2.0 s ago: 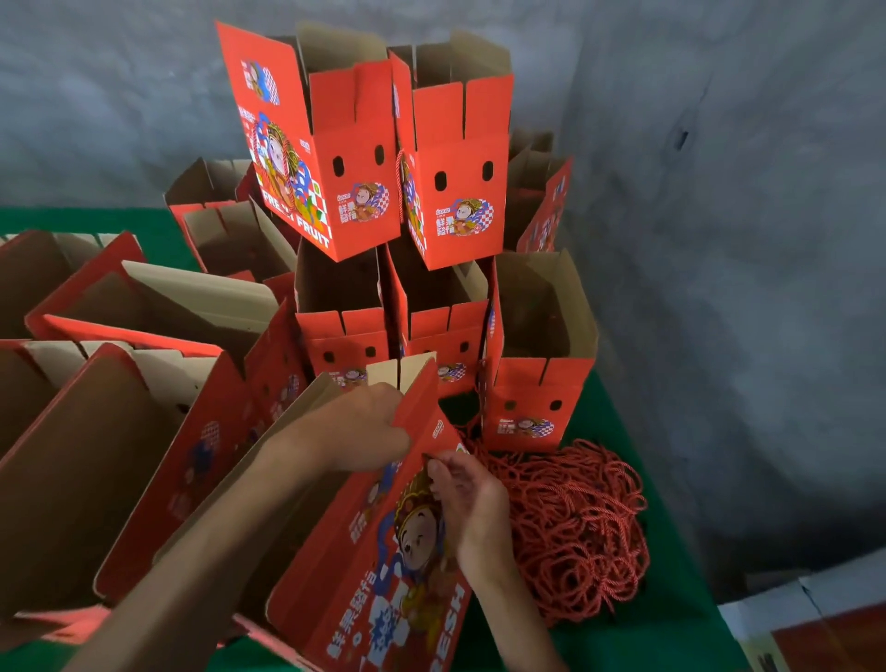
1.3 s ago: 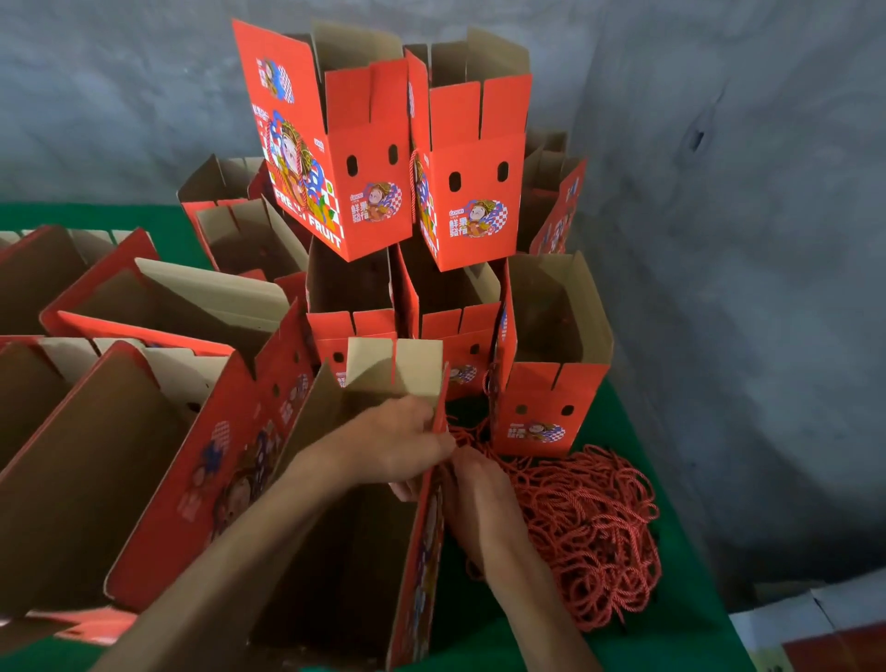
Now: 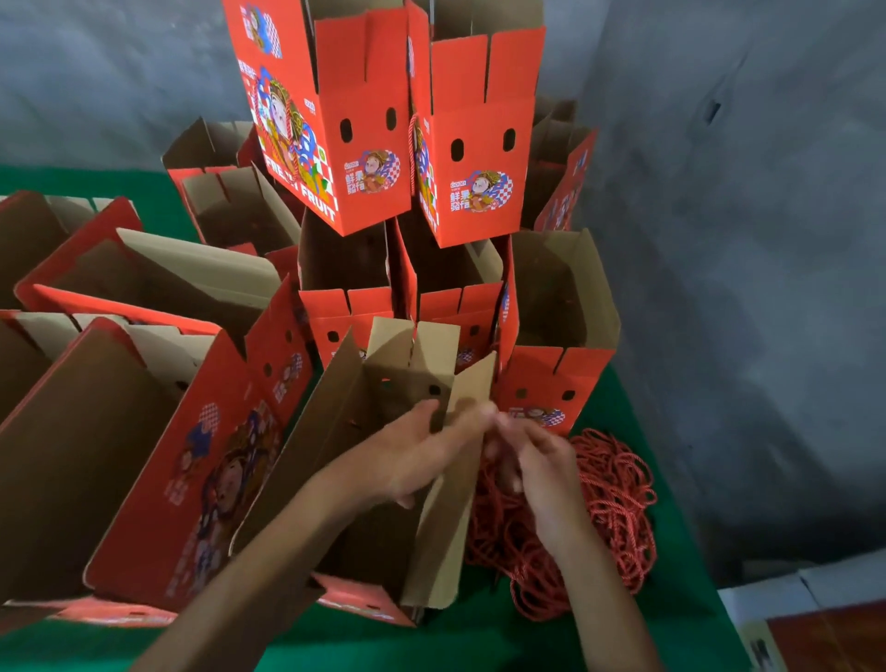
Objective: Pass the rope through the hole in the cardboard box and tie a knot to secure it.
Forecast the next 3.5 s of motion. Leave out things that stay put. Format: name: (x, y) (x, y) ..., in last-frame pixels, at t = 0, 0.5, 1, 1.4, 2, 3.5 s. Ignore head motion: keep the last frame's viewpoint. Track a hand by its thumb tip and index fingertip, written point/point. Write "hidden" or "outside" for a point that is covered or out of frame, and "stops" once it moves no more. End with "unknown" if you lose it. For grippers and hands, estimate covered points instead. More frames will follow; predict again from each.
red cardboard fruit box: (377, 478) (366, 475) (357, 474) (344, 470) (330, 467) (379, 436)
short red rope: (494, 423) (479, 465) (466, 488) (442, 485) (422, 482) (399, 435)
left hand: (488, 403)/(455, 396) (432, 491)/(428, 478) (414, 483)/(411, 476) (392, 461)/(394, 463) (366, 449)/(362, 453) (409, 448)/(414, 487)
right hand: (498, 420)/(484, 434) (525, 499)/(536, 477) (477, 525)/(478, 551) (428, 497)/(421, 499) (406, 484)/(399, 493) (424, 518)/(437, 517)

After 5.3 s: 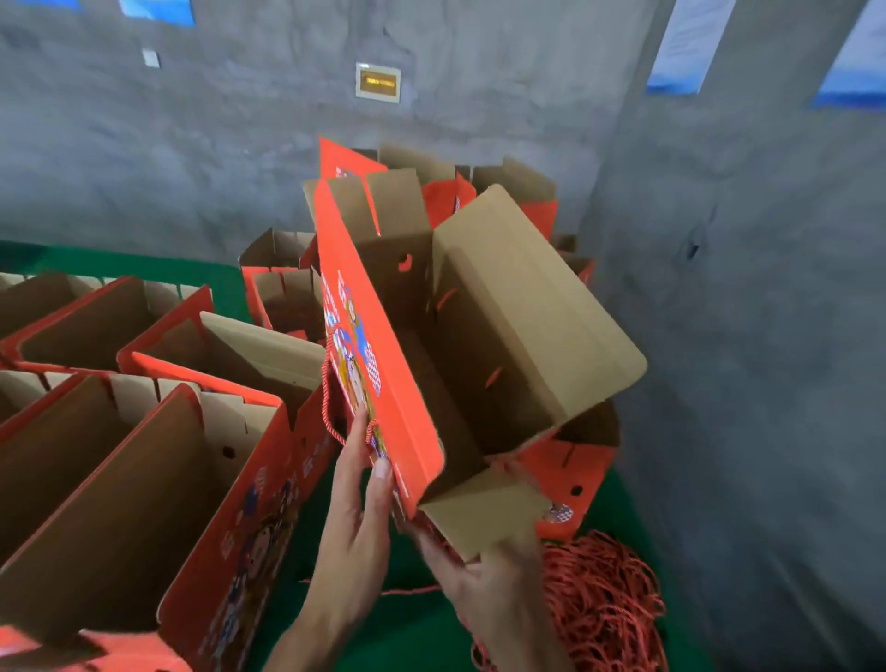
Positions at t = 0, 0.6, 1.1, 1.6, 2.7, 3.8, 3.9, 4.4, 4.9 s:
red cardboard fruit box: (450, 360) (301, 203) (250, 210) (288, 209) (232, 250) stops
red cardboard fruit box: (242, 367) (242, 367) (242, 367) (242, 367) (239, 370) (343, 452) (346, 462) (357, 490) (334, 536)
red cardboard fruit box: (159, 527) (159, 527) (159, 527) hidden (160, 480) (142, 495) (140, 495) (164, 507) (164, 507)
short red rope: (471, 339) (333, 217) hidden hidden hidden hidden hidden hidden hidden
left hand: (384, 464)/(361, 410) (241, 289)/(239, 253) (194, 218)/(218, 213) (261, 242)/(258, 219) (271, 447)/(269, 431) (258, 454)/(252, 448) (270, 450)/(263, 432) (418, 419)/(391, 429) (416, 486)/(409, 481)
right hand: (429, 519)/(450, 474) (291, 339)/(285, 315) (234, 268)/(233, 257) (277, 261)/(278, 236) (319, 422)/(303, 415) (354, 491)/(353, 484) (356, 522)/(356, 519) (393, 494)/(394, 516) (459, 500)/(444, 496)

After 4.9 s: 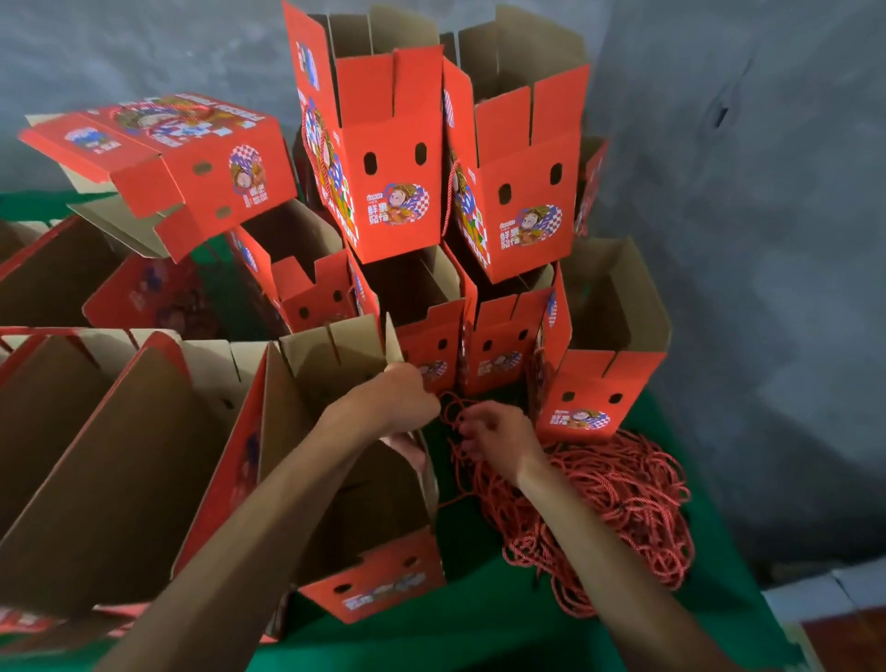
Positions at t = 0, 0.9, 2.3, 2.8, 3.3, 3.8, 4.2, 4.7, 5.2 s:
red cardboard fruit box: (353, 471) (318, 504) (311, 496) (322, 485) (331, 476) stops
short red rope: hidden (491, 542) (415, 456) (424, 448) (446, 469) (475, 471) (454, 488) (445, 504) (428, 502)
left hand: (432, 414)/(424, 409) (407, 415)/(415, 411) (395, 394)/(412, 426) unknown
right hand: (479, 421)/(463, 419) (515, 551)/(528, 532) (412, 440)/(403, 452) (424, 446)/(412, 453) (445, 488)/(438, 491) (488, 463)/(487, 465) (460, 545)/(456, 527) (441, 561)/(448, 567) (421, 523)/(416, 531)

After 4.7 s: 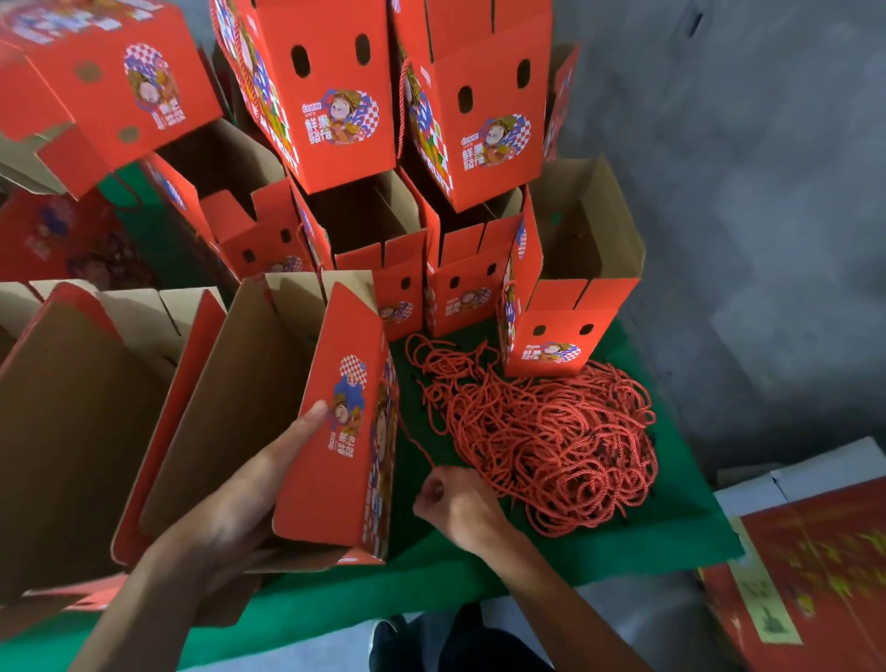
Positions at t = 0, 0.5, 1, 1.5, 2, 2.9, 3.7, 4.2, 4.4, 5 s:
red cardboard fruit box: (284, 423) (290, 424) (301, 426) (309, 424) (326, 424) (335, 389) (288, 427) (278, 437) stops
short red rope: (418, 446) (399, 446) (397, 423) (395, 424) (405, 418) hidden hidden hidden hidden hidden
short red rope: hidden hidden hidden hidden hidden hidden (438, 493) (429, 522) (430, 492) (381, 392)
left hand: (325, 405)/(348, 421) (326, 407)/(359, 435) (384, 477)/(376, 474) (354, 447)/(361, 464) (229, 408)/(263, 398) (434, 359)/(439, 339) (379, 360)/(377, 328) (353, 370)/(344, 362) (349, 372)/(351, 372) (339, 308)/(376, 359)
right hand: (417, 500)/(425, 505) (393, 468)/(388, 475) (390, 463)/(386, 464) (435, 445)/(436, 426) (413, 444)/(415, 438) (534, 393)/(527, 414) (442, 515)/(455, 523) (427, 462)/(435, 483) (397, 432)/(400, 435) (374, 377)/(372, 378)

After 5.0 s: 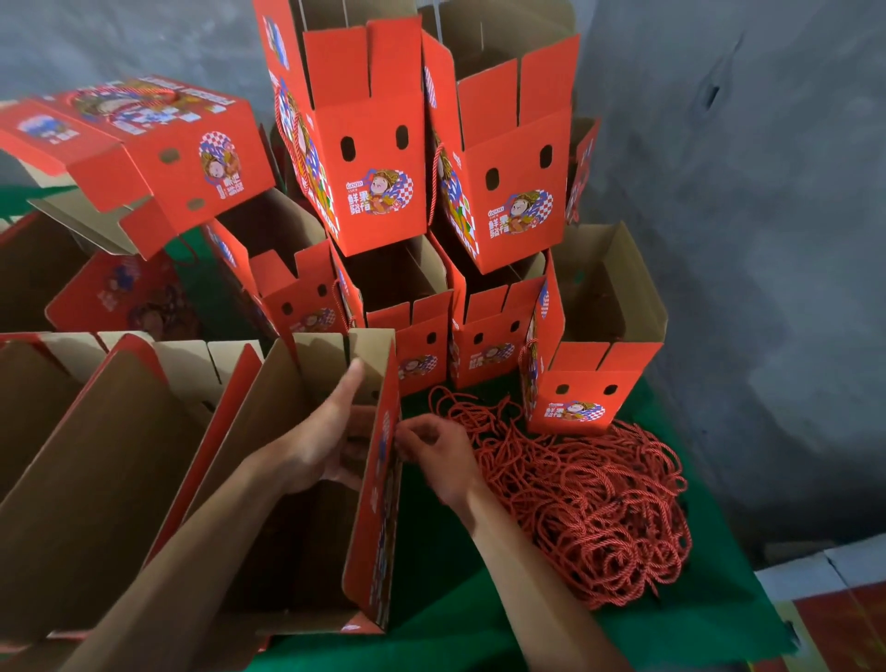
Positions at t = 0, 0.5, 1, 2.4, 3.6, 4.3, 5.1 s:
red cardboard fruit box: (305, 485) (302, 482) (303, 480) (303, 481) (383, 420) (400, 404) (434, 356)
short red rope: hidden hidden hidden hidden hidden (335, 418) (370, 382)
short red rope: (404, 446) (403, 448) (439, 502) (402, 496) (472, 474) hidden hidden
left hand: (369, 366)/(401, 415) (390, 440)/(391, 435) (378, 427)/(387, 453) (367, 444)/(375, 466) (458, 429)/(451, 466) (454, 409)/(463, 382) (441, 441)/(386, 363)
right hand: (398, 431)/(396, 432) (403, 447)/(403, 458) (494, 496)/(496, 502) (399, 517)/(392, 516) (458, 495)/(470, 492) (427, 549)/(414, 518) (487, 509)/(517, 414)

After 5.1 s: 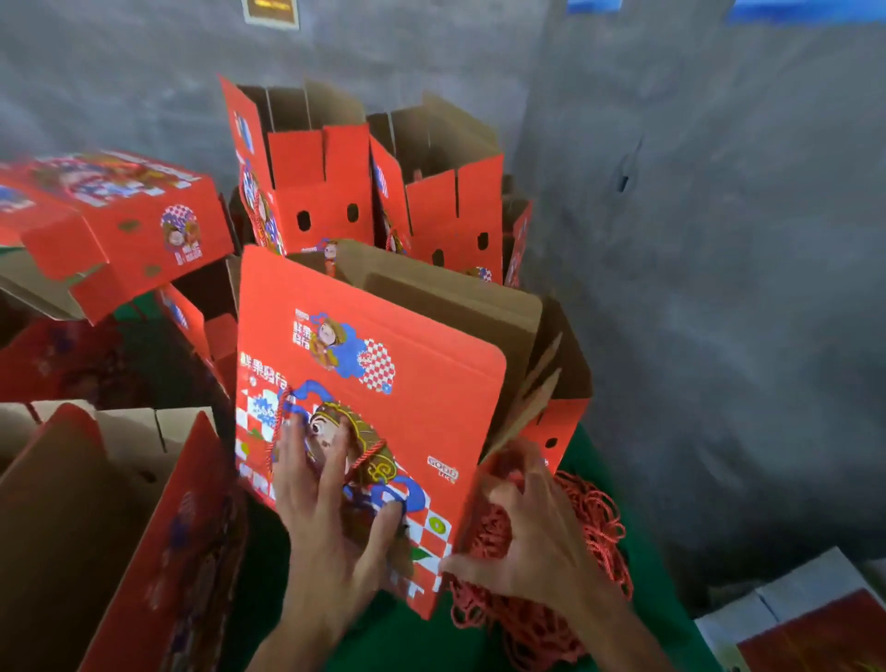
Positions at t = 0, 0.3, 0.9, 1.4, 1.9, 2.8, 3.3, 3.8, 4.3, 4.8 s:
red cardboard fruit box: (388, 416) (407, 278) (342, 231) (319, 211) (330, 224) stops
red cardboard fruit box: (104, 540) (104, 540) (104, 540) (104, 540) (96, 554) (204, 561) (214, 559) (231, 559) (219, 557) (213, 561)
short red rope: (325, 443) (318, 329) (274, 267) (246, 222) (259, 240) stops
short red rope: hidden hidden hidden hidden hidden (415, 530) (397, 540) (417, 496) (400, 549) (384, 571)
left hand: (394, 498)/(342, 426) (379, 386)/(337, 324) (329, 306)/(308, 258) (278, 367)/(250, 337) (238, 427)/(223, 405) (327, 439)/(324, 441) (323, 451)/(324, 458) (328, 439)/(335, 450) (306, 439)/(310, 447) (306, 471)/(305, 461)
right hand: (438, 564)/(464, 468) (404, 441)/(447, 378) (334, 332)/(344, 285) (323, 270)/(318, 229) (354, 332)/(351, 304) (412, 527)/(421, 537) (393, 529)/(395, 540) (419, 477)/(417, 485) (441, 518)/(438, 488) (394, 603)/(391, 592)

